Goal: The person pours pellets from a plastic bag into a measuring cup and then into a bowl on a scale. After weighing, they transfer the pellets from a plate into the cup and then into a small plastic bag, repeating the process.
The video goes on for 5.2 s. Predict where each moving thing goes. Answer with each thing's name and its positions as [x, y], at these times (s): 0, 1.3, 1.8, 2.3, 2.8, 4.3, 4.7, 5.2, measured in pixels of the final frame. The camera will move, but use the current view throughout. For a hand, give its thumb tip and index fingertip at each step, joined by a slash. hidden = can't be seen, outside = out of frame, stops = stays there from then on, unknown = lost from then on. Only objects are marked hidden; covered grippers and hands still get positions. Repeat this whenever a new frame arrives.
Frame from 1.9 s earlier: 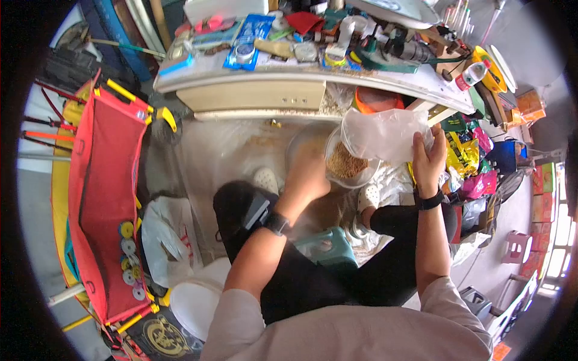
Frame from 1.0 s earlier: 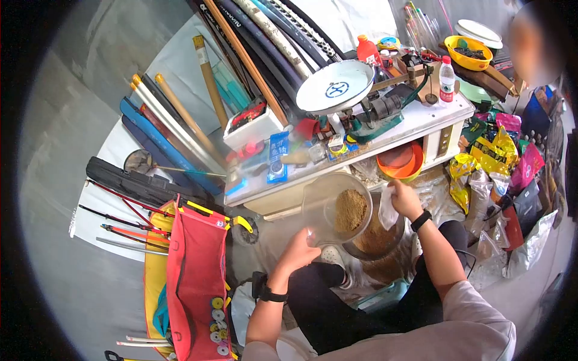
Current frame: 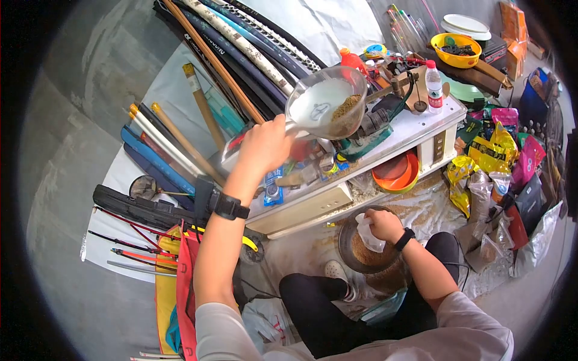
clear plastic measuring cup: [328, 103] [318, 89] [316, 88] [314, 87] [311, 85] [300, 81] [293, 80] [290, 86]
small clear plastic bag: [369, 233] [364, 233] [363, 233] [362, 233] [362, 233] [360, 237] stops
left hand: [288, 136]/[281, 125] [293, 119]/[296, 124] [294, 119]/[298, 125] [295, 118]/[299, 124] [294, 115]/[300, 122] [289, 112]/[299, 120] [286, 110]/[297, 117] [287, 122]/[299, 126]

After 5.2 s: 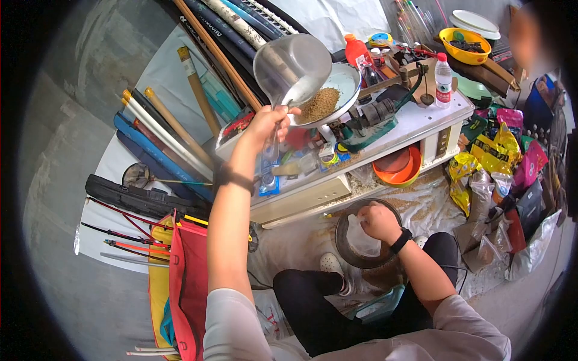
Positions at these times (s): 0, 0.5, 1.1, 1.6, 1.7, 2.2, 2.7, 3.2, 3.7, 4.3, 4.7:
clear plastic measuring cup: [292, 69] [319, 192] [309, 277] [331, 278] [335, 277] [342, 273] [352, 265] [351, 262] stops
small clear plastic bag: [362, 236] [364, 246] [370, 211] [422, 139] [420, 136] [411, 129] [404, 133] [370, 144] [354, 146] [414, 292] [422, 309]
white enamel plate with blue emblem: [326, 97] [326, 97] [326, 97] [326, 97] [326, 97] [326, 97] [326, 97] [326, 97] [323, 96] [419, 177] [439, 210]
left hand: [287, 108]/[300, 113] [279, 231]/[275, 216] [291, 305]/[286, 298] [308, 310]/[302, 301] [311, 307]/[306, 300] [318, 299]/[313, 293] [326, 290]/[322, 283] [324, 287]/[320, 281] [323, 284]/[319, 279] [323, 286]/[318, 281] [324, 289]/[319, 284]
right hand: [366, 222]/[361, 215] [368, 211]/[363, 206] [361, 173]/[368, 170] [416, 96]/[423, 79] [413, 92]/[419, 76] [405, 91]/[408, 71] [390, 96]/[390, 78] [382, 92]/[377, 101] [349, 94]/[349, 101] [464, 227]/[457, 234] [472, 256]/[464, 264]

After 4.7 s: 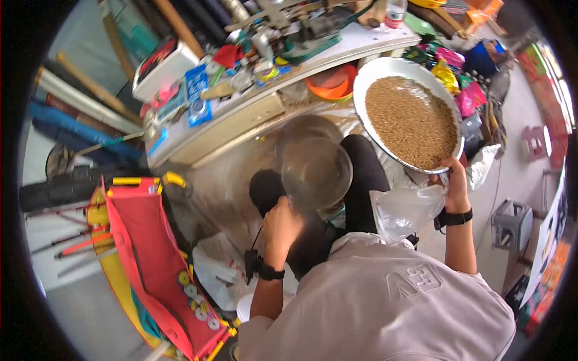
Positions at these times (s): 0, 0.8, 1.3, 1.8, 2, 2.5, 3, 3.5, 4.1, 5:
small clear plastic bag: [406, 211] [378, 203] [376, 201] stops
white enamel plate with blue emblem: [408, 115] [346, 107] [339, 107] [335, 107] stops
left hand: [293, 212]/[286, 208] [307, 210]/[300, 210] [310, 211]/[302, 206] [311, 210]/[301, 211] [311, 210]/[302, 212] [311, 211]/[302, 211] [309, 211]/[302, 213] [310, 213]/[303, 211] stops
right hand: [444, 158]/[439, 165] [393, 149]/[387, 142] [385, 151]/[379, 138] [382, 150]/[375, 137] [382, 150]/[375, 136] [382, 150]/[376, 136] [380, 151]/[375, 138] [381, 150]/[376, 138] [382, 150]/[379, 138] [385, 150]/[381, 137]

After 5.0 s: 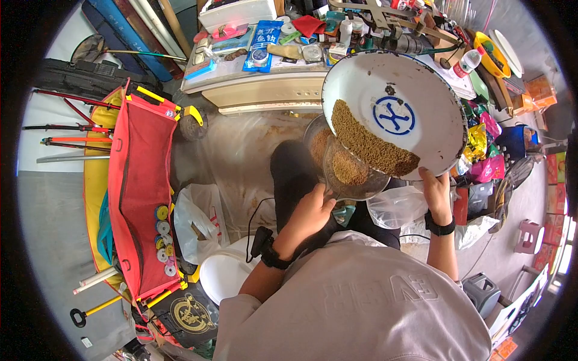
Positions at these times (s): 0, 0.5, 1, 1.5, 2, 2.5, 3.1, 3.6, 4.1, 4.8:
clear plastic measuring cup: [354, 173] [354, 173] [355, 173] [355, 171] [355, 171] [355, 169] [350, 174] [352, 164] [343, 162] [335, 158]
small clear plastic bag: [396, 207] [398, 206] [398, 206] [398, 205] [398, 204] [398, 199] [395, 192] [419, 180] [393, 64] [409, 105]
white enamel plate with blue emblem: [395, 115] [395, 115] [395, 113] [396, 113] [394, 116] [386, 127] [373, 150] [418, 54] [383, 1] [374, 4]
left hand: [334, 200]/[326, 192] [333, 201]/[324, 194] [332, 201]/[323, 194] [332, 201]/[323, 194] [332, 203]/[323, 195] [332, 202]/[324, 194] [330, 202]/[322, 194] [328, 201]/[320, 194] [326, 209]/[316, 194] [321, 203]/[312, 191]
right hand: [422, 170]/[423, 158] [423, 169]/[425, 156] [423, 168]/[425, 155] [423, 168]/[425, 156] [423, 168]/[424, 158] [423, 168]/[422, 164] [411, 176]/[420, 158] [449, 120]/[441, 110] [411, 23]/[405, 27] [447, 55]/[429, 69]

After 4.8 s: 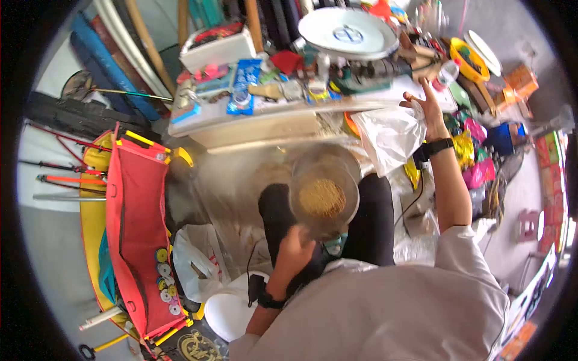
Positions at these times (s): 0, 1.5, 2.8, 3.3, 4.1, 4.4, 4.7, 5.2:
clear plastic measuring cup: [323, 197] [338, 202] [346, 202] [345, 205] [347, 214] [346, 220] [347, 224] [349, 226]
small clear plastic bag: [390, 136] [348, 152] [324, 157] [326, 162] [331, 175] [329, 182] [329, 188] [331, 192]
left hand: [313, 241]/[304, 231] [311, 244]/[304, 234] [306, 217]/[307, 209] [305, 217]/[307, 210] [301, 221]/[305, 214] [300, 223]/[305, 218] [299, 226]/[305, 223] [300, 228]/[308, 227]
right hand: [424, 79]/[407, 96] [361, 153]/[366, 151] [346, 163]/[323, 149] [350, 169]/[325, 159] [350, 180]/[330, 176] [347, 188]/[330, 186] [347, 193]/[330, 191] [353, 196]/[332, 195]

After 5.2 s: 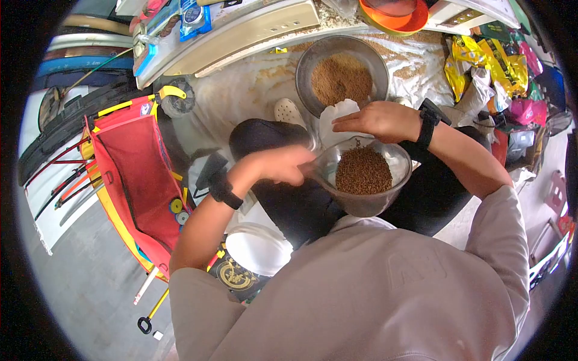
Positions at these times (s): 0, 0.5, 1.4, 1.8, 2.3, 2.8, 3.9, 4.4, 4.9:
clear plastic measuring cup: [364, 175] [364, 177] [365, 176] [365, 175] [365, 175] [365, 172] [364, 172] [356, 163] [328, 166]
small clear plastic bag: [338, 122] [338, 125] [335, 128] [335, 128] [335, 128] [338, 128] [344, 134] [347, 97] [363, 48]
left hand: [294, 181]/[307, 176] [293, 182]/[307, 178] [295, 179]/[305, 178] [295, 178]/[308, 178] [294, 178]/[305, 177] [292, 177]/[314, 177] [291, 179]/[299, 174] [294, 194]/[298, 182] [286, 216]/[282, 208]
right hand: [372, 128]/[339, 127] [369, 132]/[338, 129] [372, 131]/[340, 127] [371, 130]/[339, 127] [373, 131]/[340, 126] [367, 130]/[341, 127] [368, 138]/[342, 130] [374, 92]/[344, 83] [395, 42]/[373, 28]

